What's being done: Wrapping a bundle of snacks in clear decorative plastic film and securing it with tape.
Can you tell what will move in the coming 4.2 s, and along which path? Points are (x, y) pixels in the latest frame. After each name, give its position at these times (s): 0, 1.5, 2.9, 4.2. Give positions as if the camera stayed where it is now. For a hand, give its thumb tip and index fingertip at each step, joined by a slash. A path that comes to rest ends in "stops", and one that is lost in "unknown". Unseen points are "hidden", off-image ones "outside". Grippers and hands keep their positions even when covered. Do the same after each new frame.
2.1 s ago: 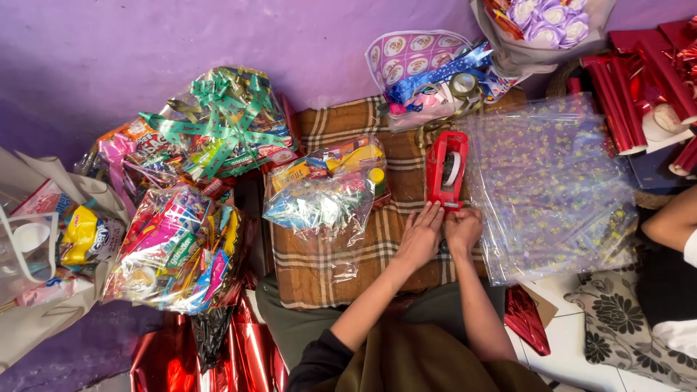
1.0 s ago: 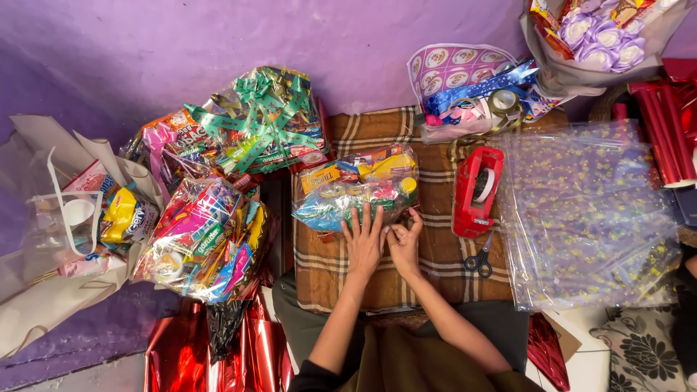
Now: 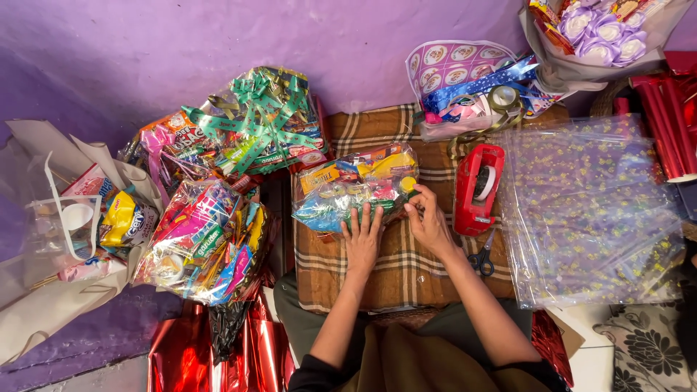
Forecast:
left hand: (384, 226)/(382, 208) (381, 226)/(383, 209) (384, 228)/(383, 209) (437, 237)/(441, 214)
right hand: (409, 205)/(416, 187) (411, 205)/(415, 204) (409, 201)/(403, 196) (480, 214)/(483, 213)

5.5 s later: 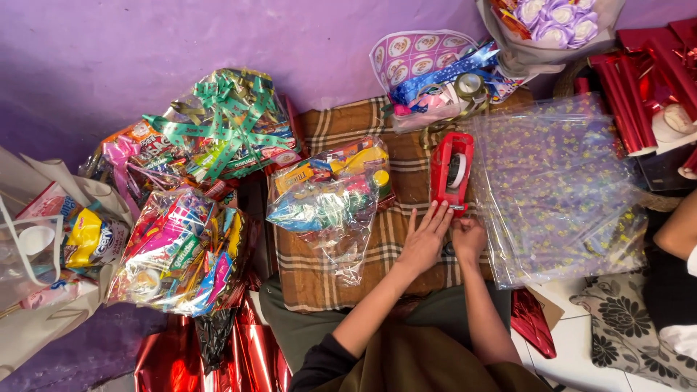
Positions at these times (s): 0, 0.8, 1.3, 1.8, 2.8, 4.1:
left hand: (438, 239)/(450, 209) (362, 226)/(348, 207) (358, 226)/(347, 208) (357, 226)/(347, 210) (358, 227)/(350, 211) (371, 232)/(354, 213)
right hand: (456, 223)/(457, 223) (398, 209)/(403, 188) (374, 187)/(381, 166) (392, 184)/(385, 189) (387, 191)/(385, 195) (443, 198)/(452, 190)

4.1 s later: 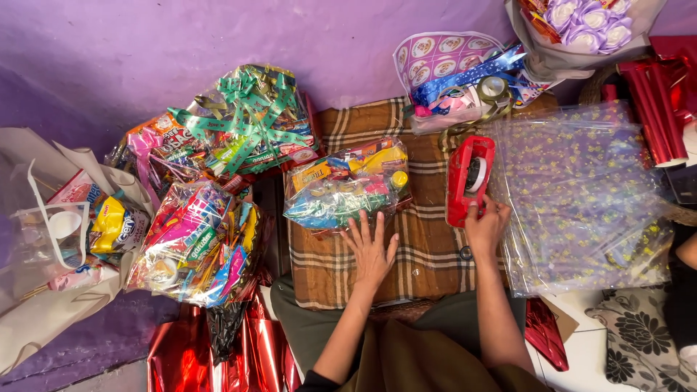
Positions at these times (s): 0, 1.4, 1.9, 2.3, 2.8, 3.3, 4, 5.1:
snack bundle in clear film with yellow-capped bottle: (348, 186) (356, 190) (357, 190) (357, 188) (357, 189) (356, 193) (363, 188) (359, 187)
left hand: (397, 234)/(382, 214) (389, 240)/(385, 210) (388, 241)/(385, 212) (388, 240)/(385, 212) (391, 238)/(381, 216) (359, 233)/(306, 228) (365, 234)/(318, 230) (343, 232)/(341, 232)
right hand: (472, 205)/(482, 198) (484, 210)/(485, 213) (482, 219)/(485, 219) (481, 221)/(488, 219) (485, 228)/(491, 227) (424, 201)/(433, 195) (441, 199)/(440, 189) (365, 229)/(364, 225)

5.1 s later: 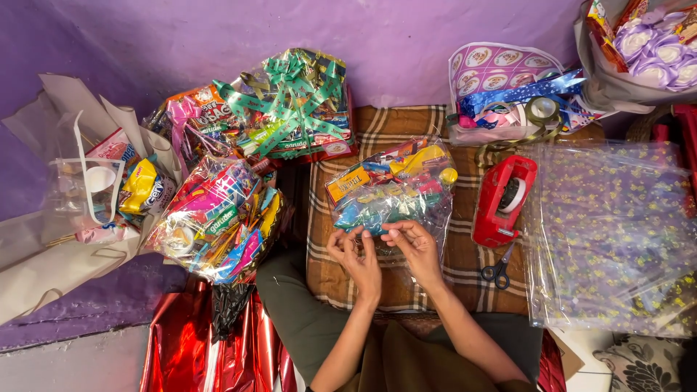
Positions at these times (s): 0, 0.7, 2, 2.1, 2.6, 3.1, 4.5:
left hand: (368, 231)/(365, 231) (373, 226)/(372, 225) (383, 250)/(367, 240) (382, 250)/(366, 239) (380, 252)/(365, 232) (384, 256)/(364, 237) (402, 248)/(351, 235)
right hand: (391, 231)/(390, 227) (406, 230)/(403, 229) (374, 239)/(369, 229) (374, 241)/(369, 231) (370, 240)/(369, 230) (376, 228)/(373, 223) (420, 228)/(421, 221)

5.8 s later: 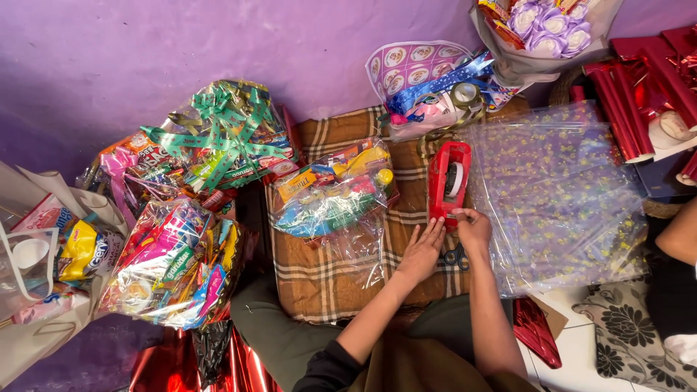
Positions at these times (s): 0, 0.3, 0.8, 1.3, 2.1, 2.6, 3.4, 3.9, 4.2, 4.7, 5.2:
left hand: (431, 258)/(442, 228) (434, 259)/(442, 232) (439, 263)/(443, 237) (365, 247)/(360, 227) (333, 248)/(333, 249) (331, 250)/(330, 250) (341, 253)/(341, 253) stops
right hand: (456, 213)/(455, 212) (455, 223)/(453, 222) (451, 222)/(455, 221) (416, 227)/(419, 220) (390, 216)/(388, 214) (370, 202)/(385, 188) (384, 211)/(375, 203) (382, 212)/(380, 186) (372, 203)/(382, 178) (376, 201)/(375, 199) (374, 198)/(372, 196)

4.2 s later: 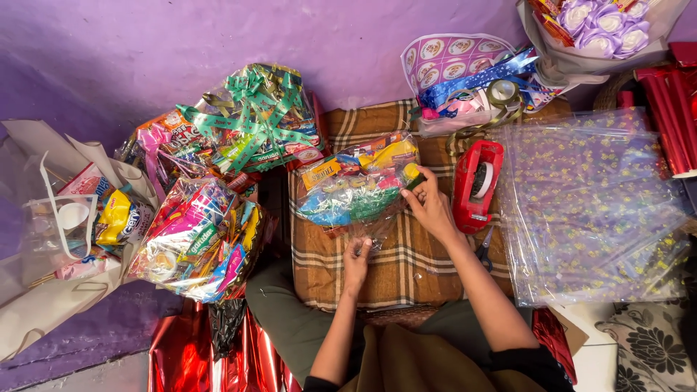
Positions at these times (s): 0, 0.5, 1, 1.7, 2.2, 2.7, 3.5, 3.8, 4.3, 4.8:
left hand: (370, 240)/(371, 242) (370, 238)/(370, 239) (370, 236)/(370, 239) (368, 235)/(368, 238) (369, 237)/(369, 240) (367, 241)/(368, 240) (388, 250)/(387, 248) (423, 263)/(422, 261) (478, 253)/(481, 228) (464, 257)/(468, 236)
right hand: (406, 192)/(419, 169) (410, 191)/(408, 189) (407, 189)/(405, 186) (404, 181)/(414, 183) (399, 195)/(401, 190) (400, 204)/(399, 199) (453, 206)/(455, 200) (482, 207)/(487, 210) (493, 211)/(487, 211) (482, 223)/(485, 221)

